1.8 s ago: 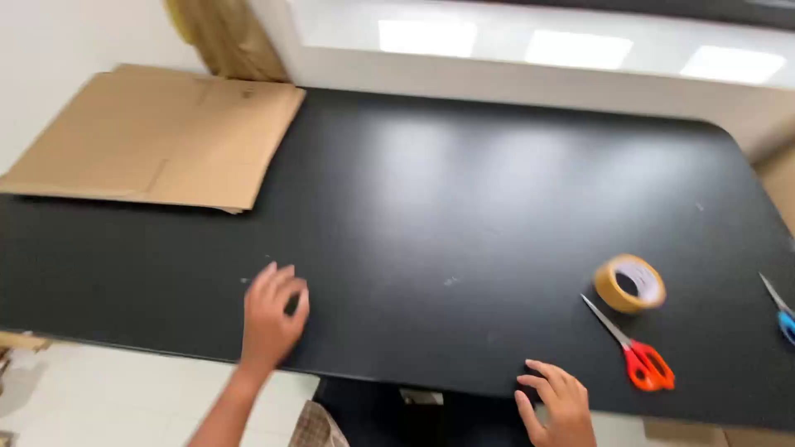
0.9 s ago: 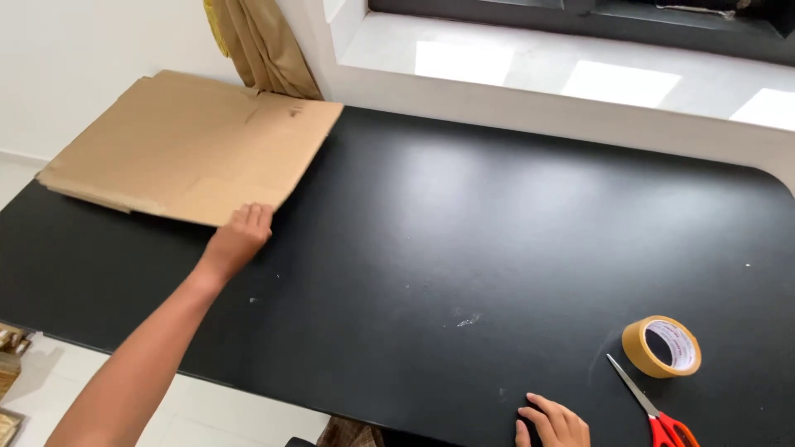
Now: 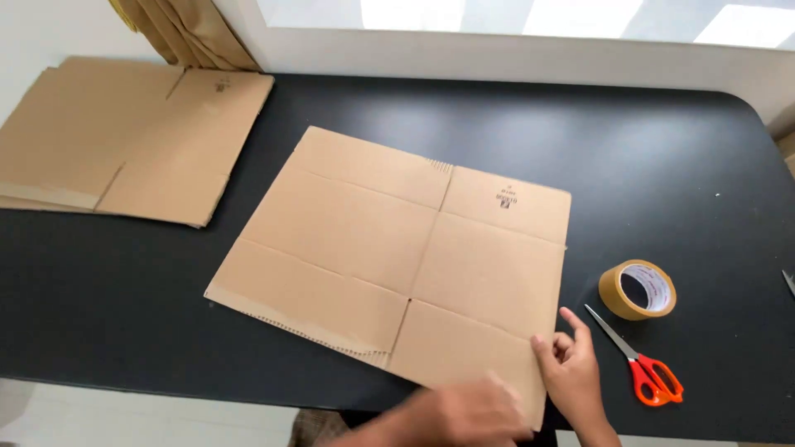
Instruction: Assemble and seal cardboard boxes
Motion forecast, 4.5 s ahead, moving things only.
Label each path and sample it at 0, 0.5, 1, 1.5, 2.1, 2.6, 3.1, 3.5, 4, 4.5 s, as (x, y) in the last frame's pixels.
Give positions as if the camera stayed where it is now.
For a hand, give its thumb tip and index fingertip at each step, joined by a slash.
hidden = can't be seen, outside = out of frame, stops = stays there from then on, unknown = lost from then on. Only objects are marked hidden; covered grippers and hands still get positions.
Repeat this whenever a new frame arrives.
brown cardboard box: (400, 267) (409, 255) (391, 258) (404, 258) (391, 243) (413, 231) (367, 195) (366, 225) (324, 254) (346, 241)
left hand: (512, 442)/(527, 429) (264, 295)/(236, 277) (193, 288)/(213, 277) (293, 306)/(259, 278) (314, 271)/(234, 234) (292, 185)/(265, 152) (106, 221)/(127, 207) (106, 195)/(131, 81) (105, 262)/(145, 89) outside/(249, 237)
right hand: (539, 338)/(560, 311) (483, 388)/(508, 311) (498, 384)/(511, 325) (522, 358)/(490, 324) (558, 289)/(544, 265) (602, 215)/(608, 234) (710, 192)/(721, 228) (753, 197)/(742, 70) (671, 153)/(656, 212) (512, 236)/(497, 191)

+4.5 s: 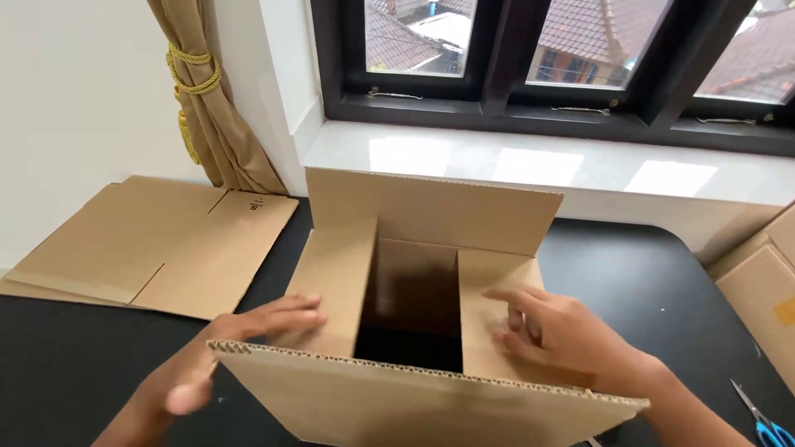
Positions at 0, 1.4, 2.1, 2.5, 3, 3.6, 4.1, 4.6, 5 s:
brown cardboard box: (420, 317) (431, 280) (430, 279) (434, 272) (435, 310) (423, 329) (432, 332) (433, 331) (428, 337)
left hand: (167, 402)/(318, 325) (307, 296)/(297, 249) (292, 304)/(330, 297) (341, 354)/(337, 321) (319, 387)/(307, 333) (277, 423)/(284, 309) (323, 368)/(360, 355) (342, 351)/(299, 288) (344, 353)/(366, 315)
right hand: (499, 333)/(486, 299) (525, 343)/(532, 300) (505, 367)/(525, 338) (508, 373)/(517, 365) (529, 396)/(528, 395) (588, 365)/(568, 330) (493, 345)/(488, 327) (583, 276)/(561, 246) (510, 336)/(512, 300)

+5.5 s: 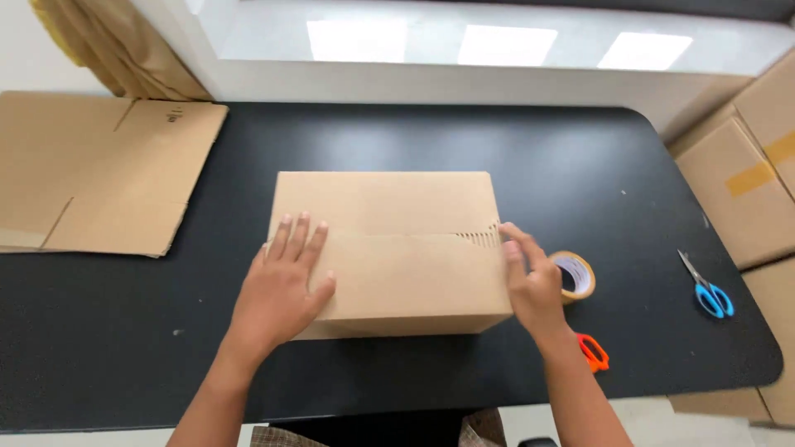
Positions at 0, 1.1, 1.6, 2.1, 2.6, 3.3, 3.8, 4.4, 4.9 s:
roll of brown packing tape: (568, 277) (446, 207) (440, 218) (420, 211) (420, 220) (408, 219) (406, 218) (414, 214) (416, 215)
left hand: (331, 274)/(324, 226) (338, 277)/(325, 226) (411, 253)/(405, 184) (408, 238)/(411, 203) (388, 202)/(394, 188) (387, 212)/(390, 210) (381, 208)/(379, 209) (399, 250)/(400, 207) (405, 239)/(400, 211)
right hand: (512, 240)/(502, 223) (480, 221)/(481, 213) (455, 239)/(490, 223) (446, 240)/(470, 223) (446, 242)/(469, 222) (450, 245)/(462, 226) (446, 245)/(454, 224) (450, 242)/(466, 215) (452, 248)/(463, 218)

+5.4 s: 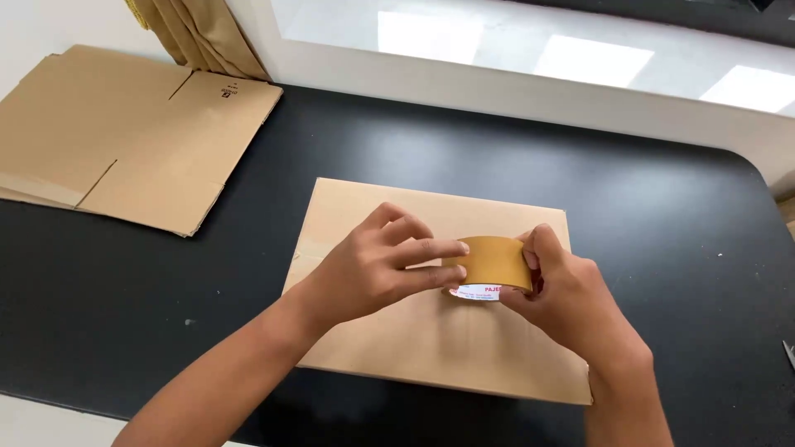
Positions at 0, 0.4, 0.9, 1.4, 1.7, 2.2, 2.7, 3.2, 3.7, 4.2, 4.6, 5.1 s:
left hand: (445, 268)/(463, 268) (454, 266)/(457, 262) (445, 268)/(465, 270) (444, 256)/(453, 262) (448, 259)/(450, 269) (448, 253)/(446, 260) (431, 249)/(443, 240) (420, 250)/(432, 234) (429, 236)/(440, 238) (440, 277)/(465, 274) (411, 276)/(426, 236) (438, 304)/(452, 270)

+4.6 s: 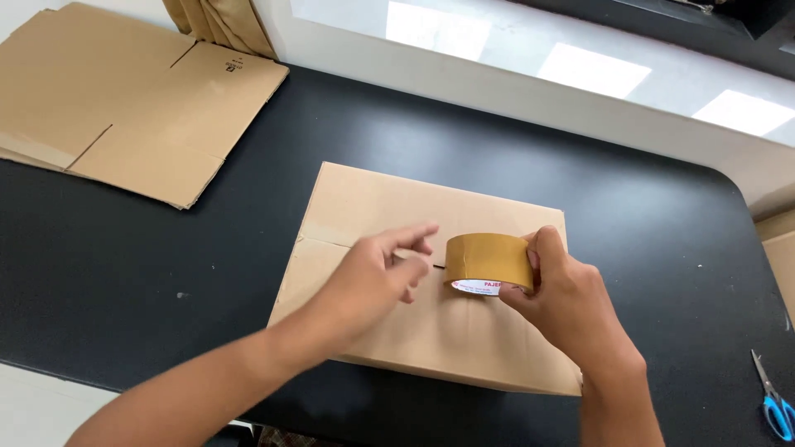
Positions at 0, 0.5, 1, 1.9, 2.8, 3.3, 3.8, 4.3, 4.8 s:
roll of brown packing tape: (488, 263) (488, 265) (487, 269) (476, 285) (469, 291) (470, 292) (483, 288) (490, 292) (484, 316)
left hand: (423, 263)/(436, 226) (450, 291)/(461, 261) (451, 265)/(452, 268) (438, 280)/(428, 287) (433, 287)/(435, 285) (432, 281)/(430, 285) (443, 278)/(434, 284) (449, 287)/(442, 290) (472, 321)/(468, 285)
right hand: (506, 291)/(538, 263) (508, 293)/(531, 261) (507, 298)/(533, 278) (497, 305)/(518, 297) (485, 306)/(511, 308) (494, 304)/(514, 309) (492, 310)/(525, 314) (486, 305)/(527, 313) (474, 361)/(497, 356)

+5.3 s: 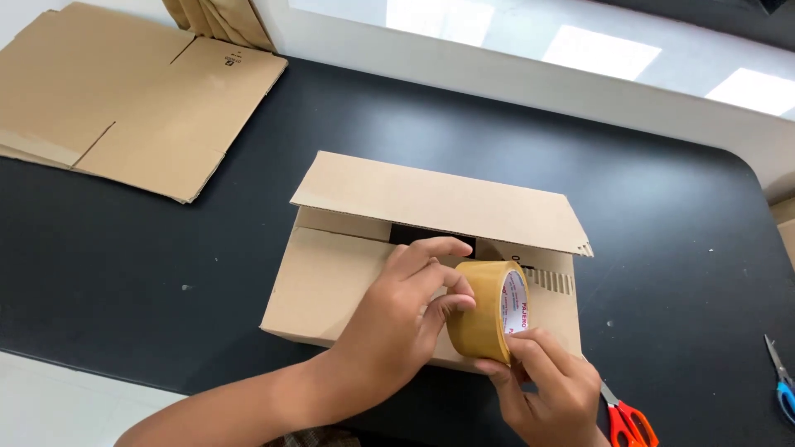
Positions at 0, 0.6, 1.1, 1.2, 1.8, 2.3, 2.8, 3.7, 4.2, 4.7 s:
roll of brown packing tape: (488, 309) (488, 308) (482, 308) (481, 308) (479, 304) (527, 259) (472, 219) (441, 238) (474, 242) (458, 264)
left hand: (456, 291)/(463, 299) (456, 290)/(456, 302) (455, 288)/(477, 279) (454, 291)/(474, 282) (470, 316)/(459, 308) (489, 226)/(475, 222) (434, 197)/(429, 208) (374, 197)/(376, 211) (256, 202)/(262, 213) (228, 195)/(233, 200)
right hand: (480, 360)/(502, 352) (472, 356)/(496, 356) (470, 356)/(498, 361) (471, 356)/(496, 357) (477, 357)/(495, 335) (539, 272)/(566, 232) (502, 222)/(475, 168) (475, 246)/(434, 190) (513, 248)/(476, 202) (505, 262)/(460, 216)

